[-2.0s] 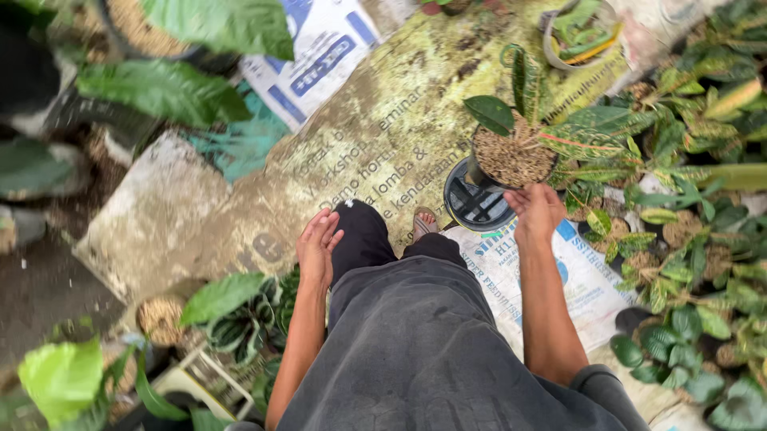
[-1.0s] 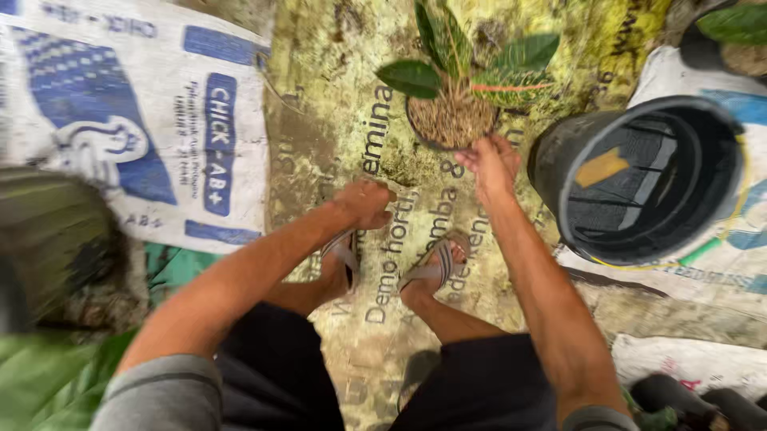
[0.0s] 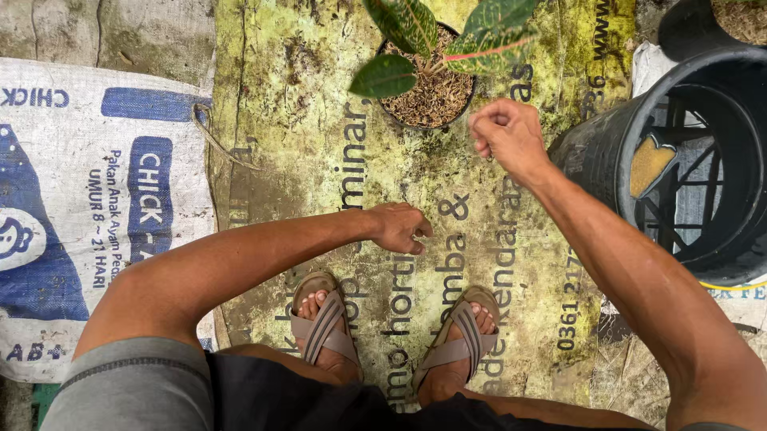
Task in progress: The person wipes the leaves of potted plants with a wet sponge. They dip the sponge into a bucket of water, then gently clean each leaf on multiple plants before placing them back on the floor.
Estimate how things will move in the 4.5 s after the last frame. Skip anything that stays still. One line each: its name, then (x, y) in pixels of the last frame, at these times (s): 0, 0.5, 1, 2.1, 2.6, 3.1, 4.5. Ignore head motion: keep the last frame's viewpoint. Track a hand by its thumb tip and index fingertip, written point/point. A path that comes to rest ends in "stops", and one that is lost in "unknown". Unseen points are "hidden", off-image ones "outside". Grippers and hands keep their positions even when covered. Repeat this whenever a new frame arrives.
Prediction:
yellow sponge: (650, 165) (650, 165) hidden (418, 100) (394, 84) (398, 83) (373, 115)
left hand: (419, 254)/(427, 237) (405, 176)/(412, 170) (326, 49)/(355, 63) (388, 100)/(401, 75) (393, 106)/(405, 76) (395, 108)/(405, 78) (337, 51)/(393, 85)
right hand: (468, 120)/(476, 105) (663, 135)/(690, 132) (625, 167)/(638, 137) (423, 109)/(423, 80) (427, 88)/(410, 72) (421, 86)/(406, 76) (398, 114)/(375, 115)

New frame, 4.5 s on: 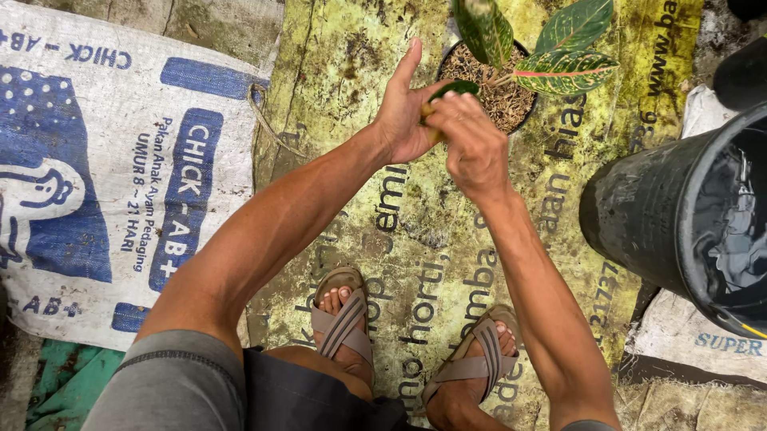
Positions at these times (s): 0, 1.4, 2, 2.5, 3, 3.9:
yellow sponge: (430, 117) (469, 101) (427, 119) (482, 90) (435, 91) (553, 148)
left hand: (403, 51)/(446, 93) (439, 105)/(456, 84) (437, 89)/(458, 66) (456, 89)/(476, 75) (425, 21)/(431, 30) (484, 123)/(495, 125)
right hand: (453, 120)/(430, 118) (455, 121)/(468, 92) (431, 130)/(433, 103) (481, 108)/(492, 81) (431, 122)/(442, 87) (557, 140)/(562, 127)

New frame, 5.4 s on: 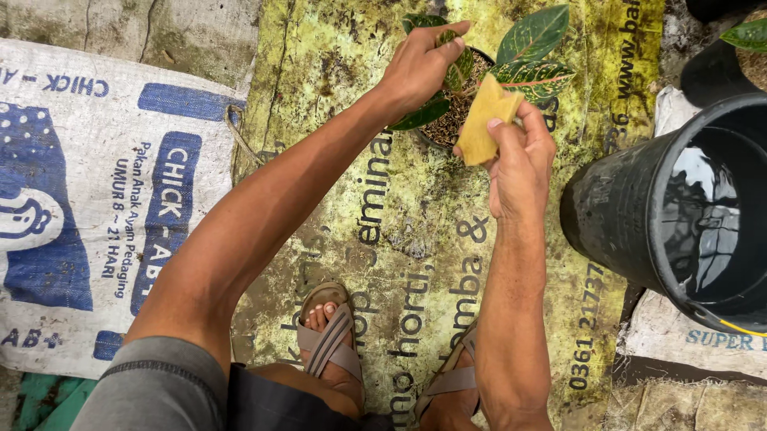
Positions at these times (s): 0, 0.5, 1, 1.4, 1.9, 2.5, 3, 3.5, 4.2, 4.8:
yellow sponge: (487, 120) (444, 69) (450, 76) (445, 79) (504, 82) (442, 133) (452, 119) (480, 110) (480, 105) (497, 113)
left hand: (455, 44)/(462, 25) (429, 53)/(441, 50) (434, 60)/(444, 52) (422, 25)/(435, 55) (461, 34)/(458, 11) (443, 70)/(468, 43) (468, 62)/(462, 68) (479, 86)/(486, 81) (482, 76)/(483, 66) (549, 90)/(472, 106)
right hand: (496, 119)/(502, 91) (456, 89)/(462, 59) (457, 93)/(454, 74) (452, 87)/(447, 70) (507, 95)/(524, 71) (458, 131)/(448, 127) (464, 99)/(452, 101) (490, 104)/(488, 100) (492, 107)/(511, 83) (521, 82)/(507, 80)

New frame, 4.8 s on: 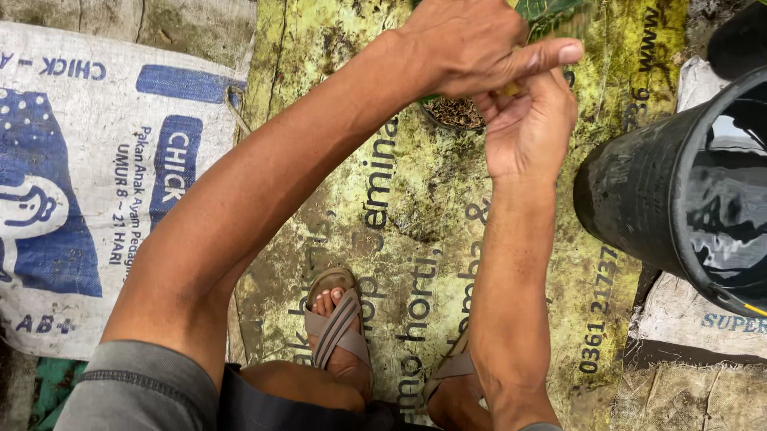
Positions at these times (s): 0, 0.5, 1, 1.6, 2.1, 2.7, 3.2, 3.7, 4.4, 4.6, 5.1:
potted plant with variegated leaves in a black pot: (463, 79) (463, 79) (463, 79) (464, 59) stops
yellow sponge: (509, 87) (529, 50) (539, 153) (525, 134) (554, 115) (449, 148) (450, 65) (437, 62) (407, 100) (406, 129) (454, 129)
left hand: (568, 59)/(483, 81) outside/(531, 14) outside (383, 19)/(412, 48) (413, 40)/(424, 74) (431, 73)/(447, 65) (440, 94)/(458, 69) (430, 82)/(449, 71) (402, 16)/(454, 65) (450, 69)/(460, 74) (454, 65)/(449, 85)
right hand: (536, 53)/(521, 51) (549, 41)/outside (533, 144)/(551, 128) (510, 129)/(513, 98) (545, 100)/(544, 94) (448, 149)/(458, 120) (459, 71)/(457, 64) (446, 71)/(445, 65) (420, 117)/(415, 112) (420, 142)/(415, 137) (462, 92)/(455, 91)

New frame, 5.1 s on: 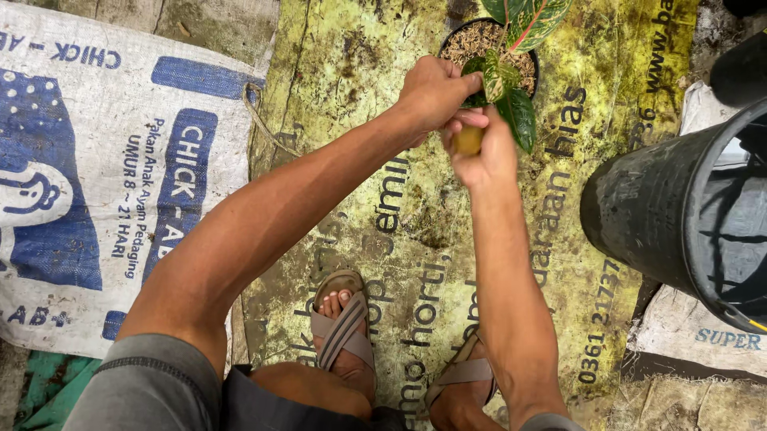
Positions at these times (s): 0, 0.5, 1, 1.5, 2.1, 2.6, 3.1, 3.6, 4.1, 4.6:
yellow sponge: (469, 138) (480, 112) (469, 136) (448, 114) (482, 193) (493, 169) (553, 122) (694, 80) (631, 29) (612, 23)
left hand: (476, 76)/(469, 95) (476, 71)/(455, 88) (470, 88)/(453, 96) (452, 29)/(450, 51) outside/(434, 0) outside/(455, 22) (459, 126)/(427, 100) (421, 64)/(414, 54) (435, 29)/(442, 58) (473, 46)/(472, 33)
right hand: (479, 102)/(472, 101) (485, 110)/(485, 96) (481, 152)/(477, 119) (454, 145)/(451, 113) (462, 180)/(475, 156) (485, 160)/(508, 130) (557, 93)/(558, 89) (664, 58)/(694, 39) (591, 33)/(615, 3) (615, 28)/outside

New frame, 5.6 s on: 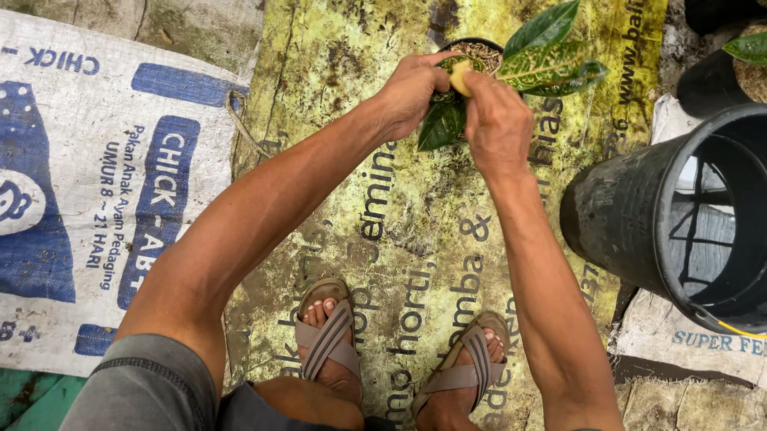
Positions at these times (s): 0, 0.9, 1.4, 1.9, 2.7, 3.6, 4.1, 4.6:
yellow sponge: (461, 78) (453, 68) (432, 81) (416, 94) (474, 105) (508, 99) (508, 96) (507, 93)
left hand: (449, 83)/(464, 56) (444, 62)/(461, 59) (416, 2)/(467, 52) (405, 15)/(445, 49) (486, 72)/(494, 61) (497, 85)/(505, 71) (497, 85)/(497, 85) (541, 120)/(494, 80)
right hand: (475, 84)/(473, 67) (467, 87)/(456, 67) (462, 85)/(444, 79) (440, 98)/(426, 90) (482, 97)/(472, 93) (523, 88)/(519, 87) (496, 90)/(494, 85) (531, 83)/(539, 68)

